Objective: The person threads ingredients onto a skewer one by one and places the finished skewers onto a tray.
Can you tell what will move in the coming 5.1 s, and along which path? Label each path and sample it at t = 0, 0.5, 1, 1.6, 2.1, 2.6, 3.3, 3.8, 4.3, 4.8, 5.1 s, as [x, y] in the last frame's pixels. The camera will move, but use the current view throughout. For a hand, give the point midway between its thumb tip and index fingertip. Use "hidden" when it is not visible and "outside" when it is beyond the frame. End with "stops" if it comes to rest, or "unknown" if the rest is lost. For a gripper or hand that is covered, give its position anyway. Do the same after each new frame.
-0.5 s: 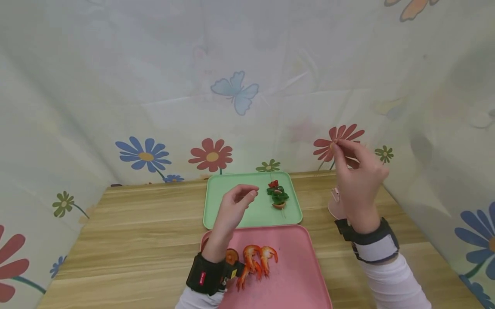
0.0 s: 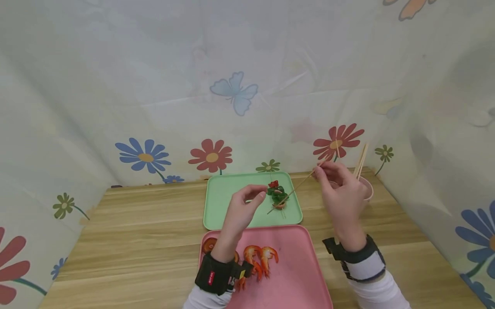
thin bamboo skewer: [295, 189] [284, 199] [284, 197] [276, 198] [260, 187] [258, 193] [264, 196] [269, 184] [283, 184] [288, 183] [288, 182]
left hand: [269, 189] [276, 194] [280, 200] [279, 197] [266, 189] [259, 187] [260, 188] [273, 203] [267, 226] [255, 246] [257, 247]
right hand: [319, 167] [302, 181] [299, 184] [300, 179] [293, 194] [293, 207] [296, 219] [308, 211] [320, 210] [325, 209] [325, 209]

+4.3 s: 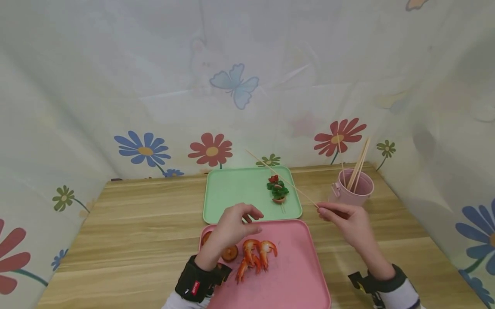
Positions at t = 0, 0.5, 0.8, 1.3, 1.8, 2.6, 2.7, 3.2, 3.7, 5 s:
thin bamboo skewer: [283, 179] [288, 178] [288, 178] [289, 178] [289, 177] [290, 177] [290, 176] [296, 175] [290, 162] [271, 168]
orange shrimp: [248, 252] [248, 252] [248, 252] [248, 252] [249, 258] [249, 261] [249, 261] [247, 257] [250, 226] [216, 169]
left hand: [266, 222] [254, 241] [256, 242] [256, 241] [257, 245] [255, 248] [255, 248] [251, 249] [255, 225] [219, 172]
right hand: [320, 205] [324, 205] [324, 205] [325, 205] [325, 204] [326, 204] [326, 204] [328, 202] [325, 187] [314, 184]

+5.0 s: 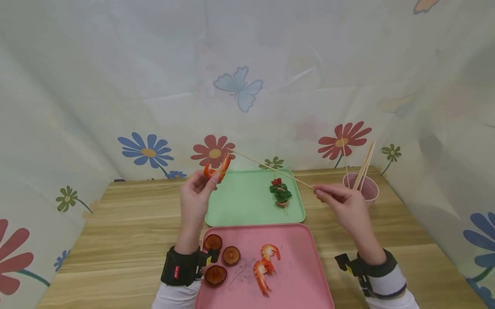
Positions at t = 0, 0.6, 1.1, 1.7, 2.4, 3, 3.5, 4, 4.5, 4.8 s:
thin bamboo skewer: [275, 171] [273, 178] [274, 181] [274, 181] [271, 180] [268, 180] [267, 181] stops
orange shrimp: [219, 173] [214, 167] [218, 168] [218, 168] [225, 171] [227, 172] [228, 174] [246, 180] [263, 189] [267, 191]
left hand: [222, 175] [216, 168] [220, 167] [221, 167] [226, 169] [229, 170] [231, 171] [248, 178] [264, 187] [268, 189]
right hand: [318, 188] [319, 193] [321, 197] [321, 197] [320, 197] [316, 198] [316, 200] [309, 204] stops

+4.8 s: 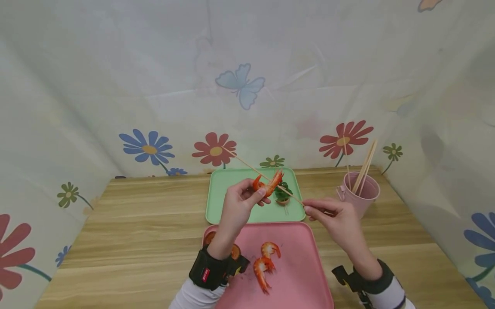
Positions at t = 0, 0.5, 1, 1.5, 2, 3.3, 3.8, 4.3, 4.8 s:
thin bamboo skewer: [265, 178] [265, 178] [264, 179] [265, 177] [265, 177] [321, 174] [321, 175] [319, 175] [315, 172]
orange shrimp: [268, 189] [271, 192] [280, 199] [289, 207] [286, 204] [336, 199] [334, 199] stops
orange shrimp: [259, 270] [259, 270] [259, 270] [259, 270] [259, 270] [259, 270] [262, 277] [265, 275] [268, 261]
right hand: [307, 204] [307, 205] [305, 206] [304, 207] [304, 206] [352, 203] [351, 203] [350, 203] [347, 201]

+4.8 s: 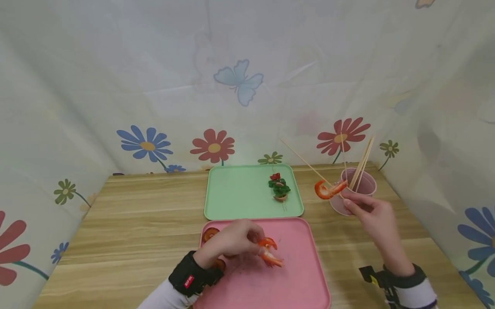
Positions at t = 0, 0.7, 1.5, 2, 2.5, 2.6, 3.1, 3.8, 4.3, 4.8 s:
thin bamboo skewer: [312, 168] [289, 159] [272, 172] [273, 175] [271, 177] [271, 176] [271, 176] [267, 176] [265, 177] [259, 176]
orange shrimp: [328, 194] [311, 182] [301, 191] [303, 195] [300, 196] [301, 196] [299, 195] [296, 195] [295, 197] [287, 200]
orange shrimp: [266, 256] [236, 185] [216, 160] [214, 161] [216, 163] [216, 162] [220, 162] [225, 164] [225, 165] [245, 174]
left hand: [267, 246] [236, 185] [215, 160] [215, 160] [218, 159] [218, 160] [220, 160] [225, 163] [227, 167] [245, 173]
right hand: [344, 196] [329, 182] [320, 185] [322, 189] [320, 191] [319, 190] [318, 191] [316, 192] [313, 195] [306, 198]

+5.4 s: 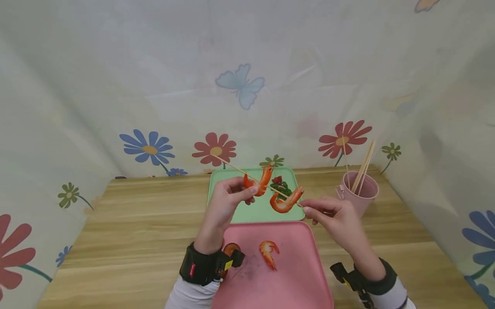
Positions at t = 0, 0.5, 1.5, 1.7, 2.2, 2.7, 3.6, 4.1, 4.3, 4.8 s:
thin bamboo skewer: [258, 181] [258, 183] [271, 179] [296, 182] [316, 180] [333, 182] [328, 176] [325, 175] [320, 172] [307, 170]
orange shrimp: [285, 206] [285, 208] [294, 203] [309, 201] [333, 203] [344, 203] [345, 202] [341, 200] [336, 197] [325, 194]
orange shrimp: [260, 188] [260, 189] [271, 185] [287, 183] [313, 184] [324, 182] [325, 182] [322, 179] [317, 177] [304, 175]
orange shrimp: [265, 251] [265, 251] [265, 251] [265, 251] [265, 251] [267, 256] [267, 251] [265, 230] [263, 214] [253, 194]
left hand: [260, 187] [260, 189] [267, 191] [270, 203] [275, 228] [273, 240] [272, 241] [270, 223] [265, 208] [252, 189]
right hand: [306, 205] [305, 206] [313, 202] [325, 201] [351, 203] [361, 203] [362, 202] [358, 201] [354, 199] [343, 195]

